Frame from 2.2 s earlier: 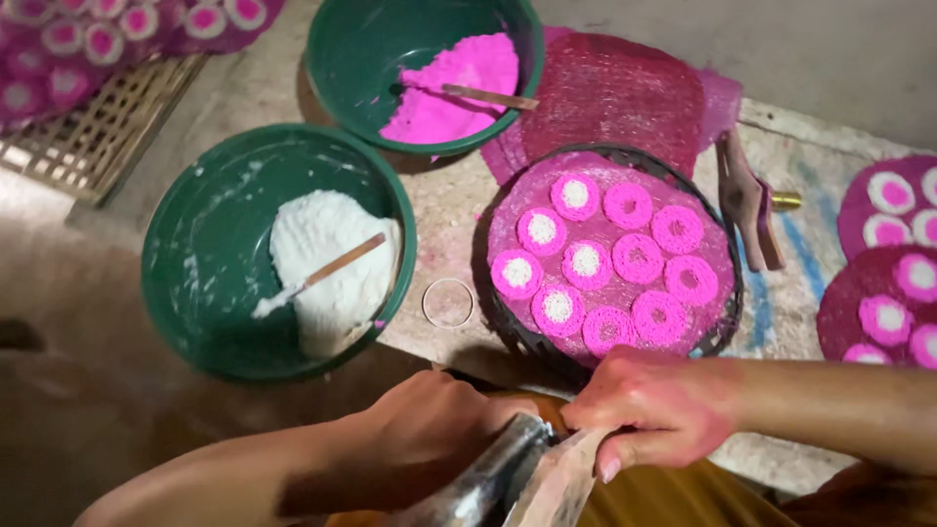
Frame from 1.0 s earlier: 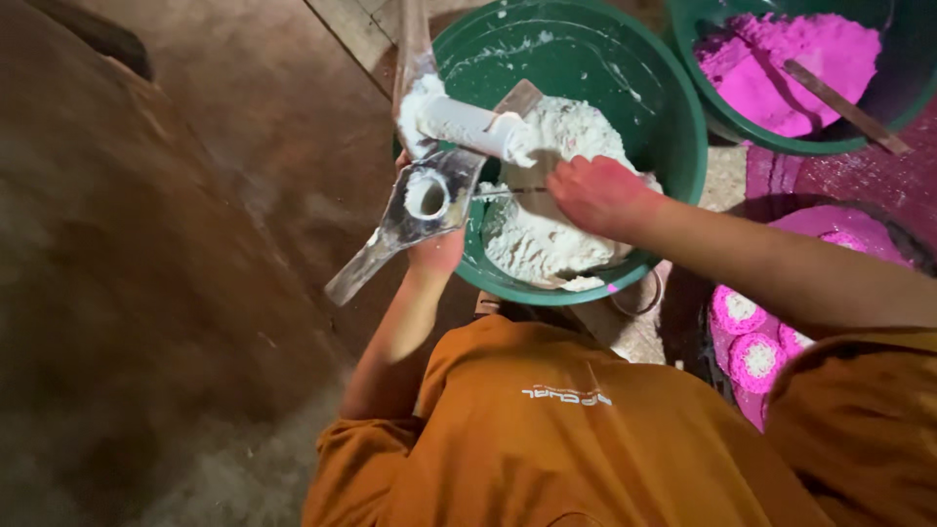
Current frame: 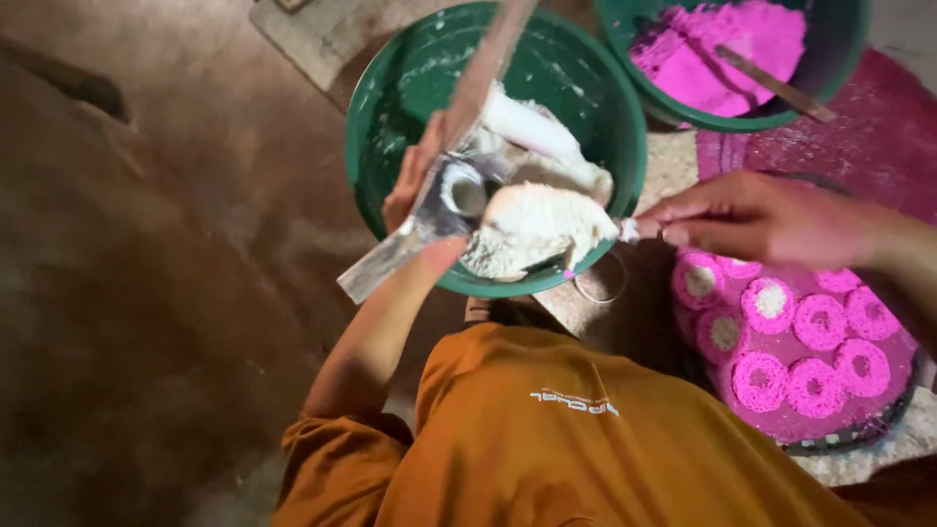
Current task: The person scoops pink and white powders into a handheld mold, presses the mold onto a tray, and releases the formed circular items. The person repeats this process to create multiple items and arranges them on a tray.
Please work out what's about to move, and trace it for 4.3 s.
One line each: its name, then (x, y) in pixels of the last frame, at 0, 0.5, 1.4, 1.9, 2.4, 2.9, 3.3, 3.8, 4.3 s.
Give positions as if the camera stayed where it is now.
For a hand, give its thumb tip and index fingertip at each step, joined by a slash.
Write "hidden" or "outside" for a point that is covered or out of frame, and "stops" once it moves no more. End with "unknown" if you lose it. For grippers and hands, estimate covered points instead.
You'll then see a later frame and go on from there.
wooden press with brass tube for white dough: (460, 193) (511, 214) (488, 182) (463, 139) (470, 115) (556, 158) (841, 336) outside outside
wooden-handled spatula with white dough: (644, 230) (548, 239) (528, 190) (518, 166) (527, 170) (550, 218) stops
left hand: (485, 184)/(446, 122) (532, 221)/(530, 171) (503, 201)/(496, 118) (484, 133)/(447, 81) (488, 112)/(407, 38) (548, 204)/(555, 208) (783, 360)/(794, 320) (883, 455)/(919, 423) (727, 345)/(710, 277)
right hand: (664, 242)/(637, 235) (603, 223)/(582, 207) (566, 203)/(561, 181) (543, 205)/(527, 149) (556, 193)/(548, 149) (688, 188)/(706, 93) outside outside outside

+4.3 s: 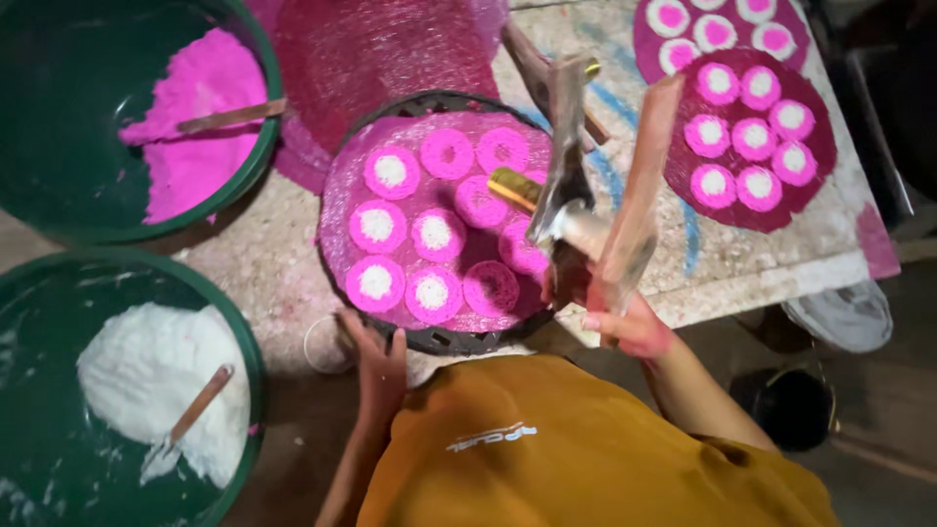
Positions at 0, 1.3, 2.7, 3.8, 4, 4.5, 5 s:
wooden press with brass tube for white dough: (583, 222) (397, 230) (468, 267) (521, 232) (518, 212) (496, 190) (557, 176)
pink mesh sheet with dough rounds: (447, 222) (427, 214) stops
left hand: (401, 327)/(340, 300) (259, 188)/(277, 180) (342, 202)/(366, 204) (413, 152)/(436, 158) (400, 133)/(424, 130) (368, 123)/(393, 131) (433, 96)/(459, 106)
right hand: (591, 323)/(561, 259) (479, 227)/(493, 278) (537, 274)/(543, 307) (586, 236)/(581, 275) (590, 212)/(572, 259) (546, 196)/(561, 237) (630, 177)/(616, 232)

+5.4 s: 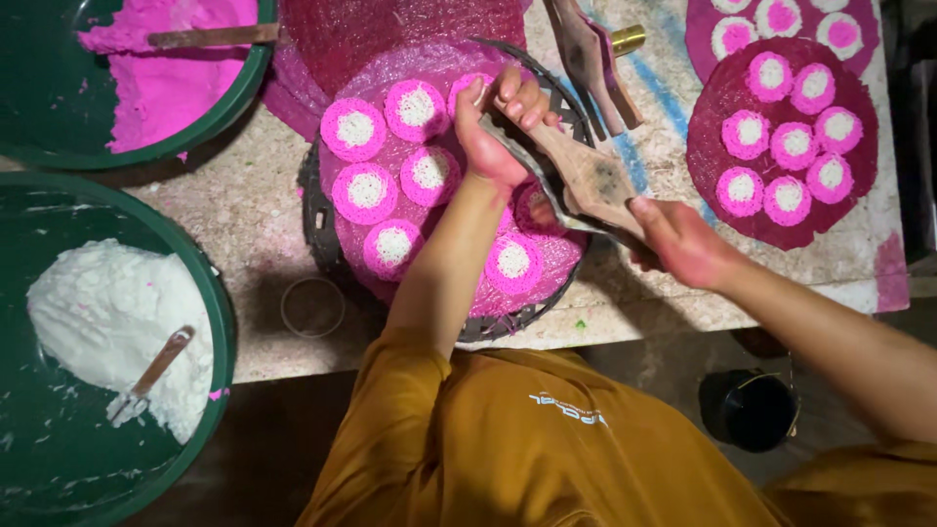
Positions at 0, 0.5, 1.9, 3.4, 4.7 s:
wooden press with brass tube for white dough: (589, 184) (577, 127) outside (461, 2) (461, 2)
pink mesh sheet with dough rounds: (442, 183) (442, 183) (442, 183) (459, 208) (752, 228)
pink and white dough round: hidden hidden (474, 206) (474, 206) (736, 247)
pink and white dough round: hidden hidden (358, 191) (358, 191) (695, 176)
pink and white dough round: hidden hidden hidden (400, 260) (686, 220)
left hand: (479, 80)/(502, 102) (456, 6)/(479, 22) (314, 302)/(298, 284) (381, 287)/(375, 267) (708, 152)/(730, 135)
right hand: (639, 198)/(636, 240) (633, 136)/(622, 188) (468, 31)/outside (516, 89)/(521, 82) (878, 257)/(881, 260)

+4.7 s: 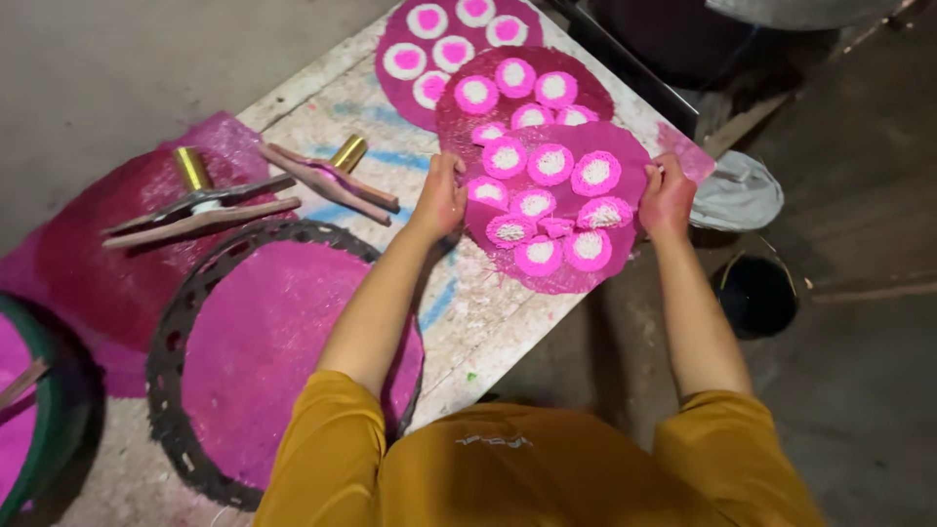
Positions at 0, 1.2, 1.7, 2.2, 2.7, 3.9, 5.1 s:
pink mesh sheet with dough rounds: (553, 205) (553, 230) (554, 245) stops
pink and white dough round: (555, 227) (547, 256) (542, 266) (529, 256) (512, 243) (303, 454) hidden
pink and white dough round: (488, 193) (483, 216) (483, 216) (480, 235) (502, 265) (332, 424) hidden
pink and white dough round: (509, 230) (492, 276) stops
left hand: (461, 185)/(460, 165) (458, 195)/(460, 176) (416, 279)/(402, 249) (304, 419)/(277, 399) (328, 412)/(324, 384) (253, 444)/(299, 380) outside
right hand: (651, 164)/(655, 164) (553, 339)/(560, 337) (540, 278)/(546, 255) (485, 250)/(483, 226) (515, 267)/(503, 238) (273, 510)/(236, 416) (56, 290)/(24, 263)

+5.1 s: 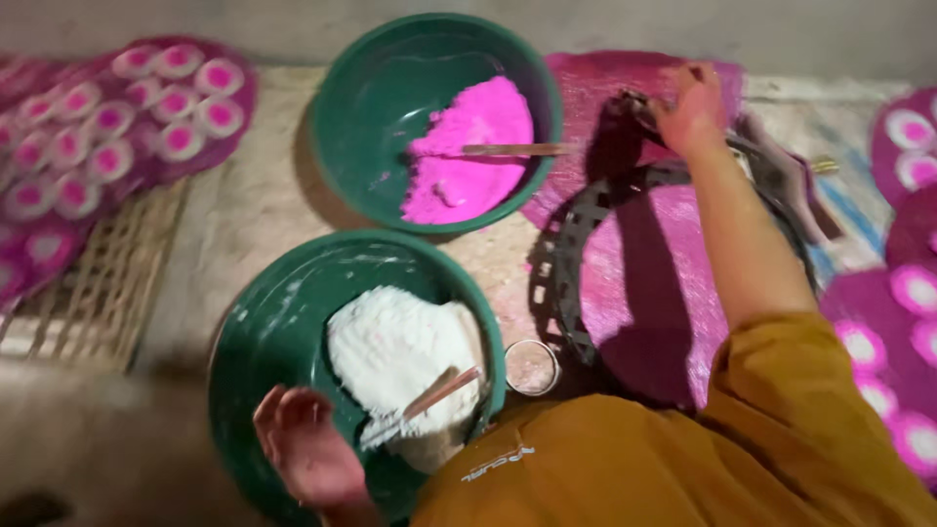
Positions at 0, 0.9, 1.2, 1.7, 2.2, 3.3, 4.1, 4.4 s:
wooden press with brass tube for pink dough: (788, 179) (787, 185) (880, 179) (861, 310) (650, 397) (597, 261) stops
pink mesh sheet with dough rounds: (886, 373) (886, 373) (886, 373) (886, 373) (886, 373) (908, 393) outside outside
thin white ring: (530, 367) (530, 367) (517, 346) (551, 330) (669, 309) stops
pink and white dough round: (838, 360) (838, 360) (838, 360) (838, 360) (838, 360) (838, 360) outside outside
left hand: (274, 447)/(274, 396) (562, 395)/(543, 369) (521, 353)/(501, 346) (553, 329)/(546, 319) (752, 449)/(755, 425) (901, 295)/(906, 264) outside outside
right hand: (653, 100)/(664, 70) (805, 230)/(843, 209) (889, 228)/(903, 224) (888, 360)/(900, 337) (914, 386)/(890, 348) outside outside outside

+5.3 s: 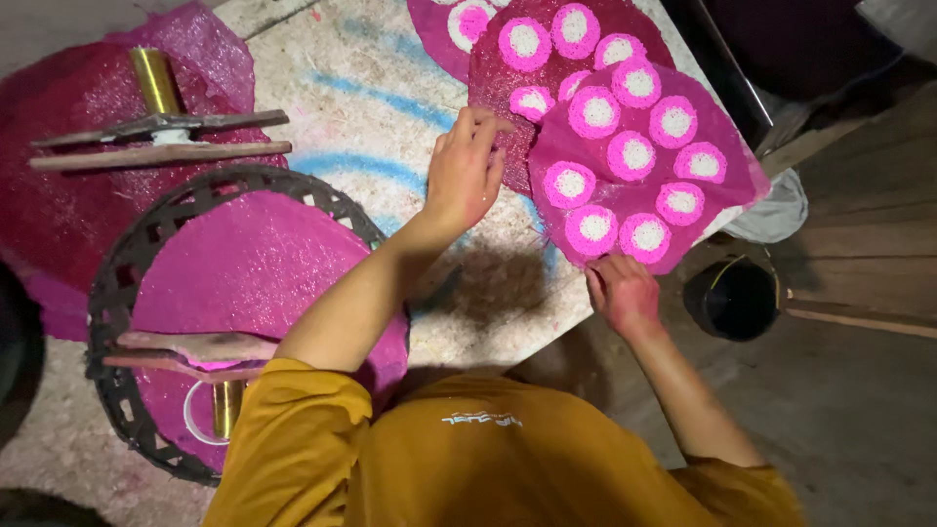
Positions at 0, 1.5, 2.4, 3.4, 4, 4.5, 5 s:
pink mesh sheet with dough rounds: (637, 168) (638, 165) (648, 153) (662, 123) (669, 133) (643, 161) (643, 161)
pink and white dough round: (531, 102) (531, 102) (531, 102) (531, 102) (537, 114) (485, 154) (380, 222)
pink and white dough round: (568, 184) hidden (548, 158) (564, 157) (535, 163) (504, 168) (358, 294)
left hand: (500, 155)/(509, 133) (513, 170)/(507, 157) (523, 149)/(528, 129) (565, 170)/(560, 133) (549, 119)/(540, 72) (504, 162)/(499, 139) (304, 271)/(345, 223)
right hand: (587, 272)/(593, 267) (533, 200)/(549, 189) (583, 167)/(586, 166) (612, 146)/(615, 143) (603, 152)/(604, 151) (565, 150)/(542, 134) (302, 329)/(259, 253)

